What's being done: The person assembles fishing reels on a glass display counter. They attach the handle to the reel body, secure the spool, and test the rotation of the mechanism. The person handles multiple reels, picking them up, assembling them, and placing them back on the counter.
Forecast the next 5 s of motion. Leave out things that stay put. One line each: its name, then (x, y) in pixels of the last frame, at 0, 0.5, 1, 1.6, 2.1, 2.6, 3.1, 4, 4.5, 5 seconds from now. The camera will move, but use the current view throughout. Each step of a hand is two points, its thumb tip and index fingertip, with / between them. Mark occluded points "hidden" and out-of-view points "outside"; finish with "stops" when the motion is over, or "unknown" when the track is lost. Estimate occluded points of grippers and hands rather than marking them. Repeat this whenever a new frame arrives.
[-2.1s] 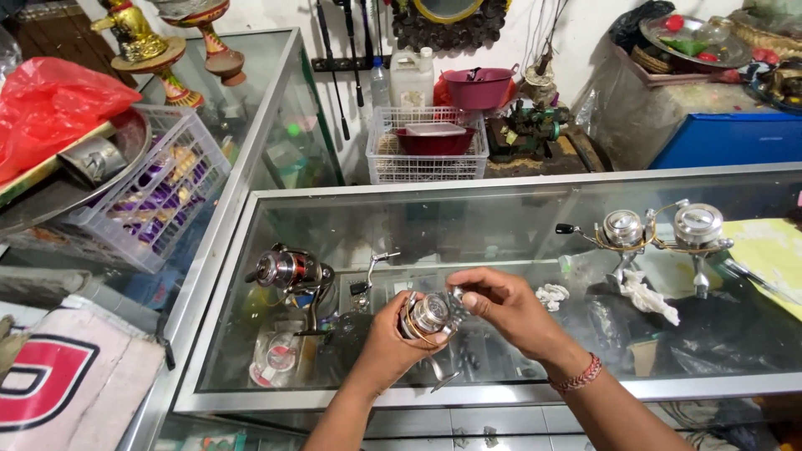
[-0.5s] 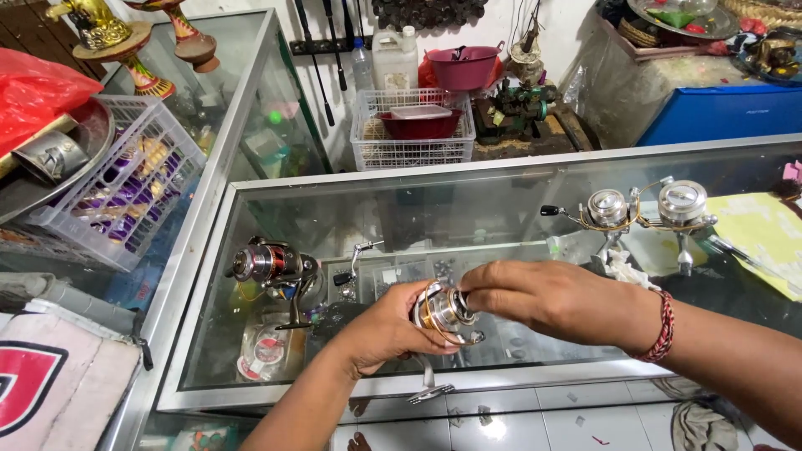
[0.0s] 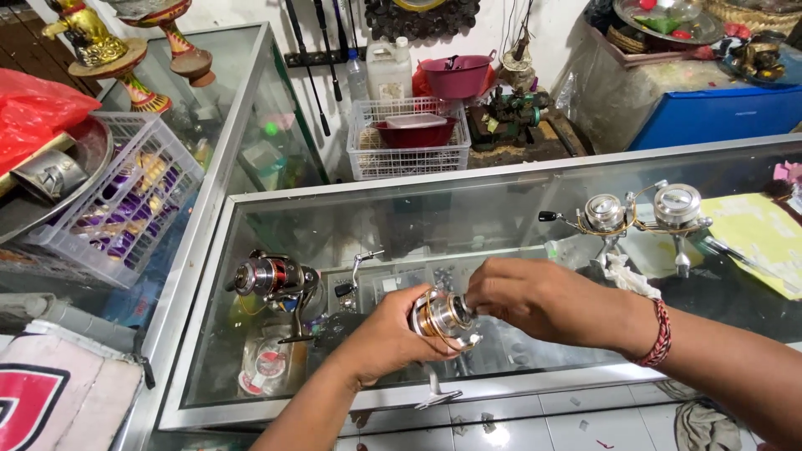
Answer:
small silver spinning reel: (440, 321) (433, 308) (429, 309) (462, 328) (455, 339) (430, 290) (472, 274) (480, 253) (483, 262) (478, 291)
silver spool drag knob: (465, 309) (460, 302) (457, 304) (484, 322) (476, 333) (433, 273) (488, 262) (495, 237) (495, 246) (483, 280)
silver crank handle with black grip: (355, 273) (355, 273) (355, 273) (355, 273) (355, 273) (355, 273) (377, 275) (428, 278) (439, 290) (436, 327)
left hand: (463, 356)/(455, 314) (447, 331)/(438, 292) (444, 331)/(435, 294) (485, 348)/(470, 317) (473, 368)/(462, 329) (450, 312)/(429, 273) (398, 273)/(400, 251) (435, 287)/(442, 272) (441, 300)/(440, 288) (451, 327)/(446, 327)
right hand: (480, 314)/(468, 308) (468, 294)/(467, 284) (464, 290)/(469, 293) (493, 325)/(494, 317) (487, 336)/(483, 330) (474, 358)/(459, 336) (507, 292)/(517, 324) (507, 273)/(518, 305) (504, 291)/(519, 325) (491, 332)/(514, 362)

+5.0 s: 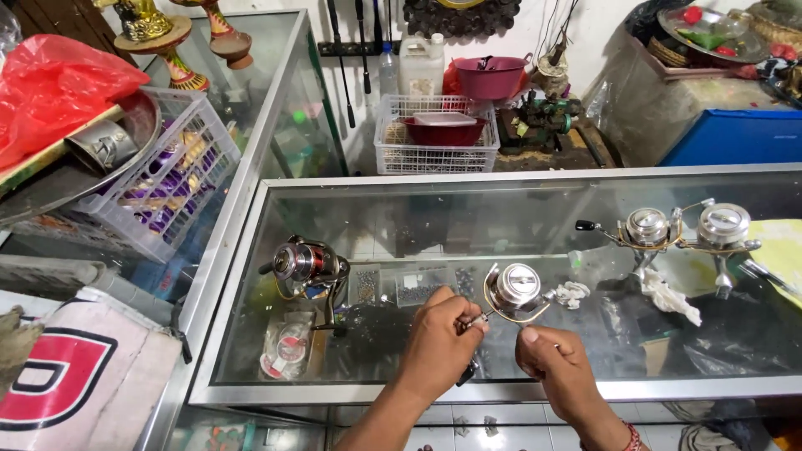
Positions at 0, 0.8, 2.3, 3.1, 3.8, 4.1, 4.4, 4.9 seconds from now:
small silver spinning reel: (514, 292) (510, 269) (393, 299) (396, 311) (446, 297) (457, 287) (476, 279) (496, 272)
silver spool drag knob: (520, 281) (519, 257) (358, 297) (354, 302) (426, 293) (442, 283) (465, 275) (492, 268)
silver crank handle with black grip: (471, 323) (478, 293) hidden hidden hidden hidden hidden hidden
small silver handle screw cap: hidden hidden (463, 278) (460, 278) (488, 301) (500, 292) (514, 288) (530, 284)
left hand: (485, 325)/(479, 325) (473, 306)/(473, 306) (392, 298)/(410, 278) (383, 324)/(419, 299) (460, 309)/(476, 286) (477, 299)/(489, 279) (500, 291)/(505, 271) (531, 280)/(524, 263)
right hand: (525, 333)/(547, 366) (527, 305)/(545, 339) (467, 289)/(459, 275) (461, 283)/(456, 276) (501, 321)/(494, 310) (514, 309)/(507, 298) (522, 300)/(515, 285) (527, 294)/(533, 285)

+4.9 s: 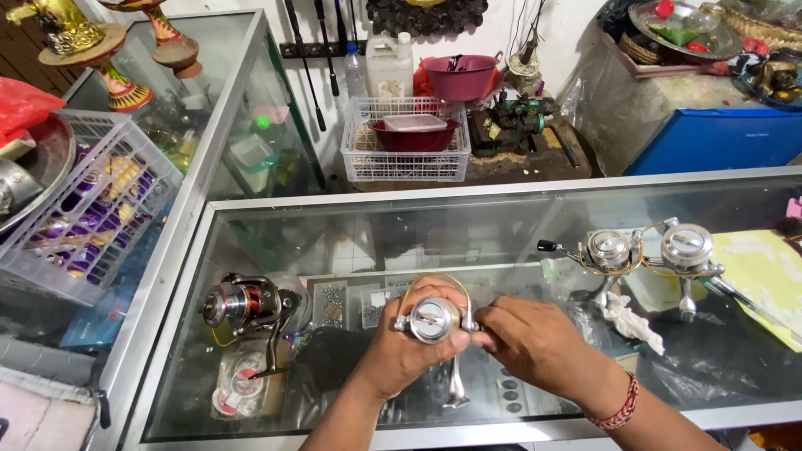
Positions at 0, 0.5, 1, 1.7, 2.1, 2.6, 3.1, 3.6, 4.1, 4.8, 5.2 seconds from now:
small silver spinning reel: (434, 324) (442, 318) (441, 316) (432, 310) (429, 313) (431, 320) (434, 327) (431, 315) (419, 320) (415, 323) (422, 321)
silver spool drag knob: (429, 319) (438, 313) (436, 311) (426, 305) (421, 309) (423, 317) (429, 323) (426, 310) (413, 316) (406, 319) (417, 316)
small silver handle screw cap: (479, 327) (483, 322) (479, 323) (471, 315) (469, 313) (471, 322) hidden hidden hidden (456, 329) (461, 326)
left hand: (469, 336)/(466, 311) (475, 329)/(472, 306) (471, 327)/(469, 306) (464, 318)/(461, 297) (462, 322)/(458, 297) (466, 331)/(463, 308) (470, 336)/(466, 316) (461, 326)/(457, 303) (451, 330)/(445, 301) (442, 335)/(443, 306) (450, 337)/(450, 320)
right hand: (473, 340)/(483, 326) (482, 326)/(481, 316) (473, 336)/(492, 330) (472, 346)/(494, 343) (475, 354)/(488, 346) (482, 351)/(509, 367) (476, 354)/(503, 365) (473, 360)/(485, 365) (460, 361)/(491, 375) (465, 353)/(455, 322) (464, 344)/(460, 330)

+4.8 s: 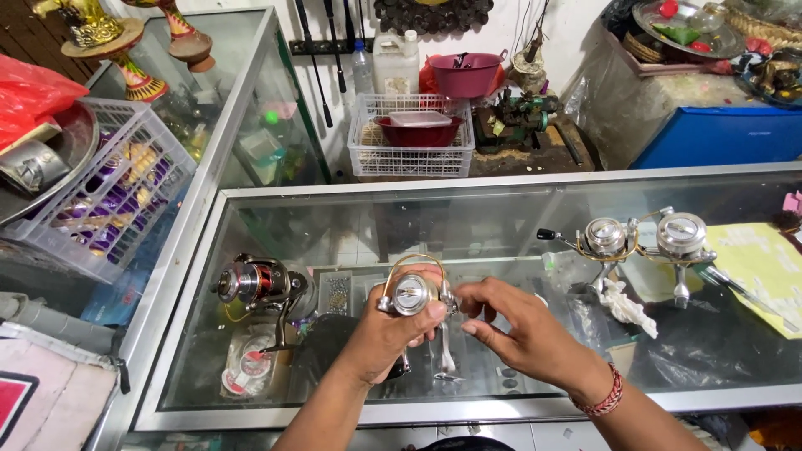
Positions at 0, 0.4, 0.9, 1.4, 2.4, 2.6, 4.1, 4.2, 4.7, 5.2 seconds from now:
small silver spinning reel: (417, 298) (424, 297) (423, 298) (422, 289) (460, 295) (455, 279) (368, 230) (350, 231) (291, 252) (282, 270)
silver spool drag knob: (409, 294) (419, 292) (419, 293) (422, 285) (469, 285) (460, 267) (364, 221) (345, 223) (281, 248) (269, 263)
silver crank handle with black grip: (403, 361) (408, 359) (403, 362) (397, 342) (388, 306) (412, 327) (337, 252) (322, 256) hidden hidden
black and red spinning reel: (259, 283) (259, 283) (259, 283) (259, 283) (259, 283) (259, 283) (258, 278) (256, 279) (234, 286) (228, 291)
left hand: (442, 308)/(444, 284) (450, 312)/(451, 297) (449, 311)/(453, 291) (450, 301)/(439, 275) (380, 307)/(380, 318) (409, 352)/(393, 372) (285, 326)/(277, 312) (280, 327)/(272, 314) (250, 337)/(242, 324) (258, 349)/(238, 339)
right hand: (464, 326)/(455, 299) (463, 318)/(459, 306) (459, 323)/(456, 312) (465, 346)/(456, 346) (470, 375)/(457, 382) (464, 355)/(456, 361) (350, 281)/(344, 279) (341, 278)/(337, 288) (307, 306)/(300, 314) (407, 312)/(392, 285)

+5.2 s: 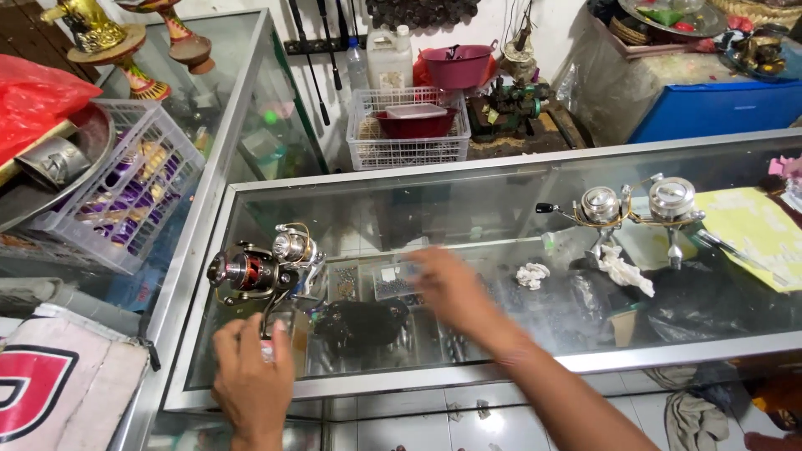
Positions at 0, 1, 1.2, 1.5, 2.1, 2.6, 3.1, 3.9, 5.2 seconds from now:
silver spinning reel with gold bail: (600, 207) (596, 203) (581, 200) (570, 221) (449, 236) (459, 241) (468, 245) (469, 252) (469, 256)
left hand: (280, 327)/(261, 319) (434, 325)/(425, 311) (434, 326)/(425, 310) (456, 311)/(453, 292) (431, 219)/(435, 220) (445, 221)/(461, 227) (455, 216)/(467, 229) stops
right hand: (419, 287)/(403, 261) (581, 259)/(574, 249) (582, 261)/(573, 248) (544, 293)/(540, 285) (518, 281)/(510, 276) (466, 246)/(481, 240) (466, 251)/(482, 233) (488, 246)/(482, 249) (477, 244)/(485, 256)

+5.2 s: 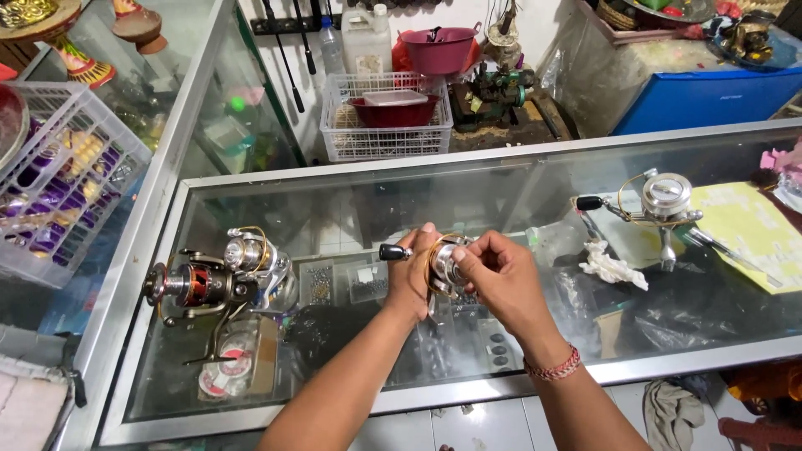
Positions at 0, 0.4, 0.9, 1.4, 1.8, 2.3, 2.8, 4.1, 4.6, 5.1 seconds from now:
silver spinning reel with gold bail: (447, 264) (445, 261) (446, 263) (448, 263) (449, 265) (444, 264) (435, 256) (444, 272) (447, 284) (444, 293)
left hand: (432, 223)/(445, 236) (427, 222)/(438, 236) (428, 225)/(439, 237) (428, 225)/(440, 238) (432, 223)/(446, 238) (424, 226)/(438, 243) (416, 225)/(428, 236) (412, 238)/(432, 248) (418, 250)/(438, 263) (417, 259)/(432, 272)
right hand: (456, 250)/(464, 263) (459, 260)/(452, 251) (452, 263)/(460, 258) (454, 271)/(456, 250) (468, 259)/(457, 255) (454, 256)/(457, 260) (448, 260)/(442, 245) (461, 264)/(452, 260) (459, 279)/(455, 278) (456, 295)/(450, 283)

